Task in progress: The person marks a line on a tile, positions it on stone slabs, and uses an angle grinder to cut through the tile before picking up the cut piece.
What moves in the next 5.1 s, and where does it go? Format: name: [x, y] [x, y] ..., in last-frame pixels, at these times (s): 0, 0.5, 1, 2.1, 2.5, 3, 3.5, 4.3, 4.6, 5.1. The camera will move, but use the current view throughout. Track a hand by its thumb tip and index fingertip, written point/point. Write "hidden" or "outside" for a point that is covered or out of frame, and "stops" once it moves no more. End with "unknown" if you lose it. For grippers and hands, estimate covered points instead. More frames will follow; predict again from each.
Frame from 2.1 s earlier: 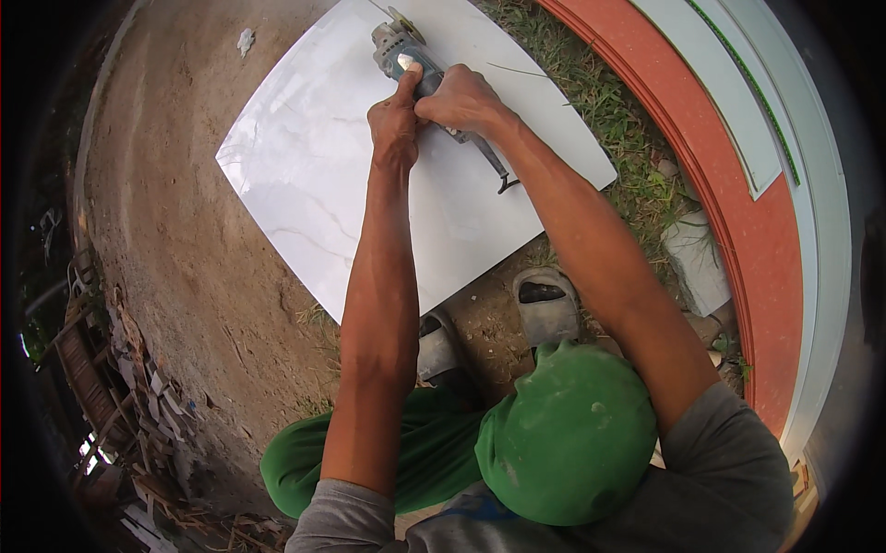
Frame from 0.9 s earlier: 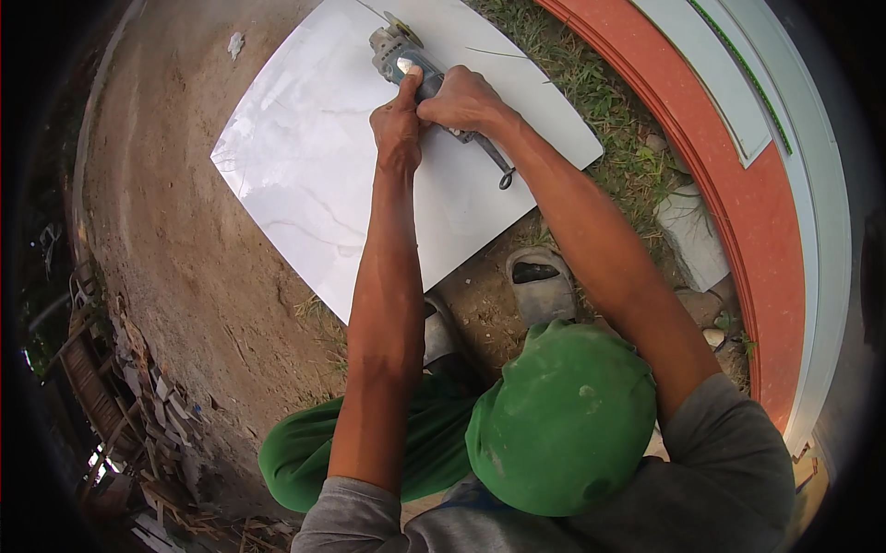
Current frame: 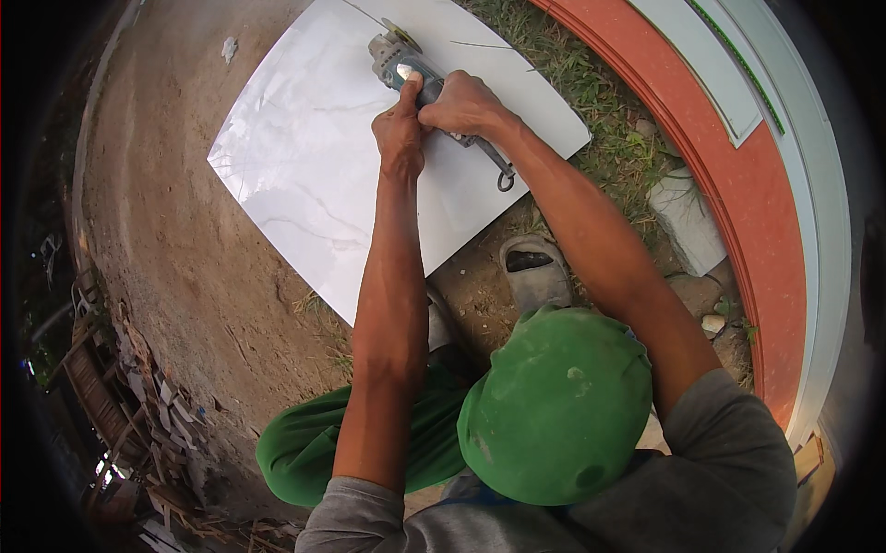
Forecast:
teal and grey angle grinder: [418, 77] [425, 84] [430, 92] [448, 107] [453, 113] [464, 120] [469, 129] [490, 141] [485, 147] [489, 151]
left hand: [416, 76]/[427, 101] [423, 82]/[434, 107] [431, 91]/[443, 112] [451, 107]/[460, 132] [456, 116]/[466, 133] [467, 124]/[476, 146] [474, 135]/[486, 155] [493, 147]/[504, 171] [492, 153]/[503, 173] [495, 162]/[504, 174]
right hand: [432, 121]/[450, 116] [440, 127]/[452, 124] [449, 135]/[463, 131] [468, 155]/[481, 148] [473, 162]/[486, 156] [485, 171]/[497, 165] [493, 180]/[505, 172] [504, 191]/[518, 181] [505, 194]/[518, 185] [511, 204]/[523, 192]

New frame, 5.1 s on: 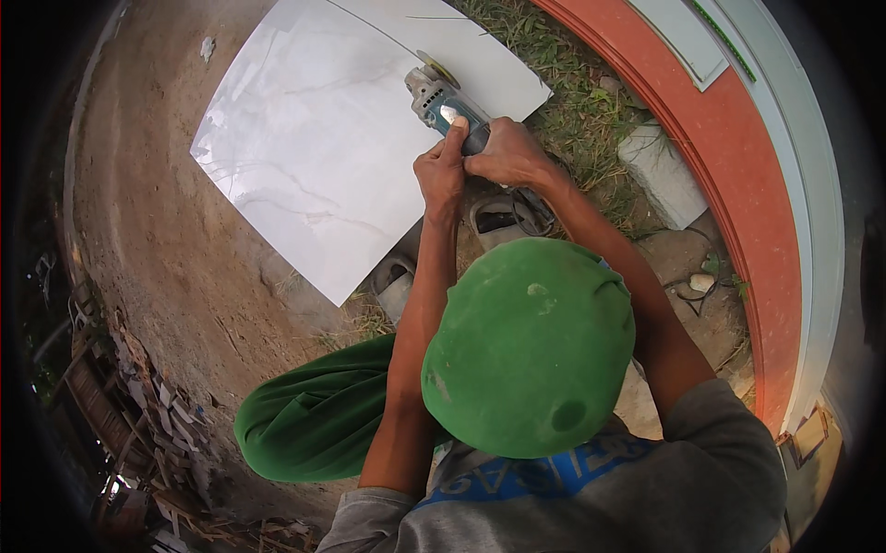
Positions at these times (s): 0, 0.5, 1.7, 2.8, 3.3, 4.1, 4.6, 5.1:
teal and grey angle grinder: [454, 116] [462, 121] [480, 142] [494, 158] [498, 165] [482, 103] [515, 99] [699, 115]
left hand: [459, 124]/[471, 138] [469, 131]/[480, 145] [487, 150]/[499, 168] [505, 170]/[510, 187] [511, 176]/[513, 196] [438, 104]/[483, 128] [475, 103]/[517, 128] [529, 51]/[525, 76]
right hand: [478, 164]/[492, 154] [484, 169]/[501, 158] [499, 192]/[513, 180] [515, 212]/[531, 192] [519, 218]/[534, 198] [499, 167]/[513, 137] [517, 170]/[524, 141] [662, 192]/[670, 185]

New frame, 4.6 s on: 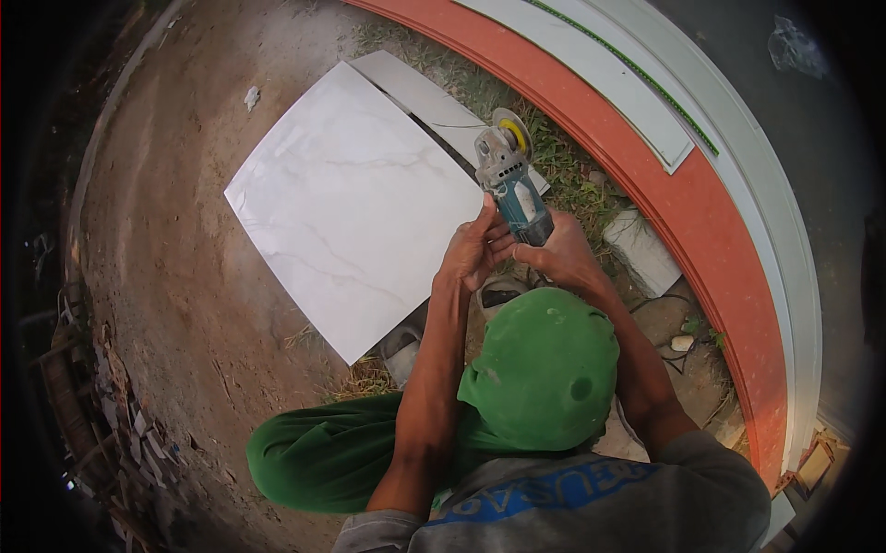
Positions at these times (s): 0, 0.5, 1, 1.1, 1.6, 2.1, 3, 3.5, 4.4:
teal and grey angle grinder: [516, 192] [663, 194] [774, 303] [765, 309] [765, 295] [766, 294] [757, 305] stops
large white marble-pattern tile: [353, 200] [353, 200] [353, 200] [353, 200] [353, 200] [363, 210] [314, 200] [143, 249] hidden
left hand: [485, 195]/[516, 218] [532, 153]/[526, 173] [322, 203]/[323, 201] [311, 210]/[314, 209] [261, 226]/[254, 217] [296, 296]/[305, 309] [242, 329]/[270, 342] [141, 431]/[164, 460] unknown
right hand: [518, 252]/[523, 228] [633, 260]/[641, 254] [746, 315]/[750, 327] [740, 319]/[748, 336] [746, 295]/[759, 324] [748, 299]/[769, 319] [402, 185]/[403, 203] [77, 152]/[152, 196] unknown

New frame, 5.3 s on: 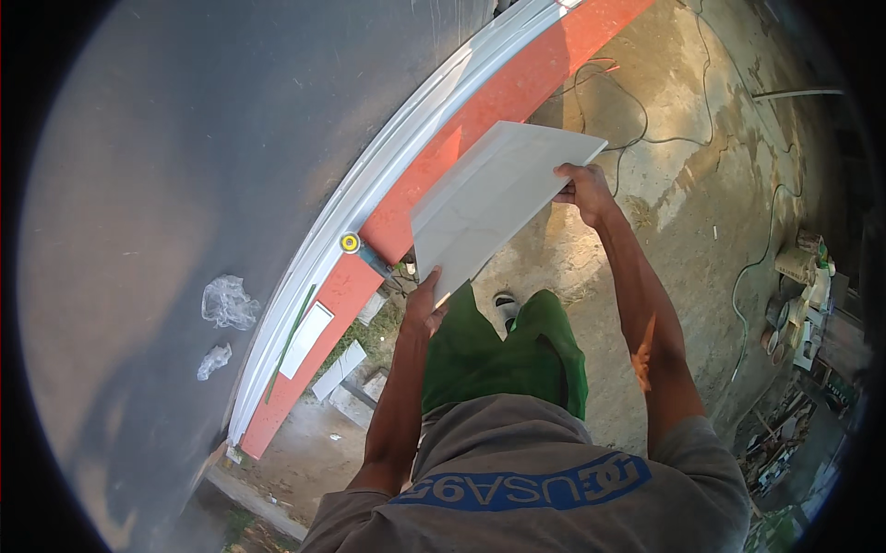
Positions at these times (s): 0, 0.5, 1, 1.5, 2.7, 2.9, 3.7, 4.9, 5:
large white marble-pattern tile: [491, 198] [443, 134] [387, 118] [383, 105] [382, 130] [382, 130] hidden hidden hidden
left hand: [435, 264]/[440, 272] [395, 193]/[397, 203] [317, 163]/[335, 156] [311, 148]/[331, 143] [498, 459]/[506, 440] [493, 480]/[503, 464] [457, 512]/[459, 497] outside outside
right hand: [559, 166]/[553, 167] [482, 82]/[484, 90] [401, 38]/[416, 52] [420, 32]/[435, 50] [566, 303]/[569, 306] [494, 350]/[502, 352] [329, 517]/[329, 511] outside outside

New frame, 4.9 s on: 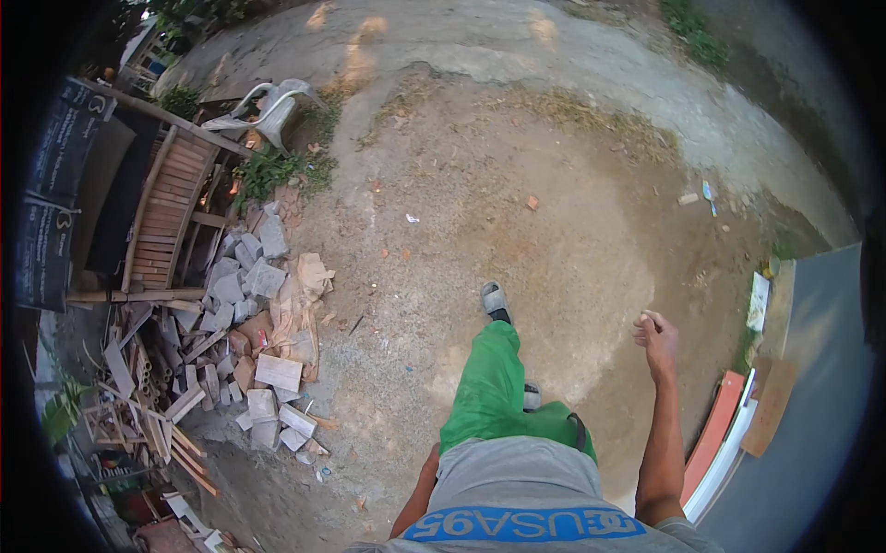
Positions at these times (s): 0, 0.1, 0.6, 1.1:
left hand: [456, 450]/[457, 453] [456, 369]/[459, 374] [418, 125]/[423, 130] [449, 126]/[450, 137]
right hand: [645, 316]/[642, 313] [621, 263]/[623, 262] [579, 170]/[577, 177] [524, 30]/[523, 37]

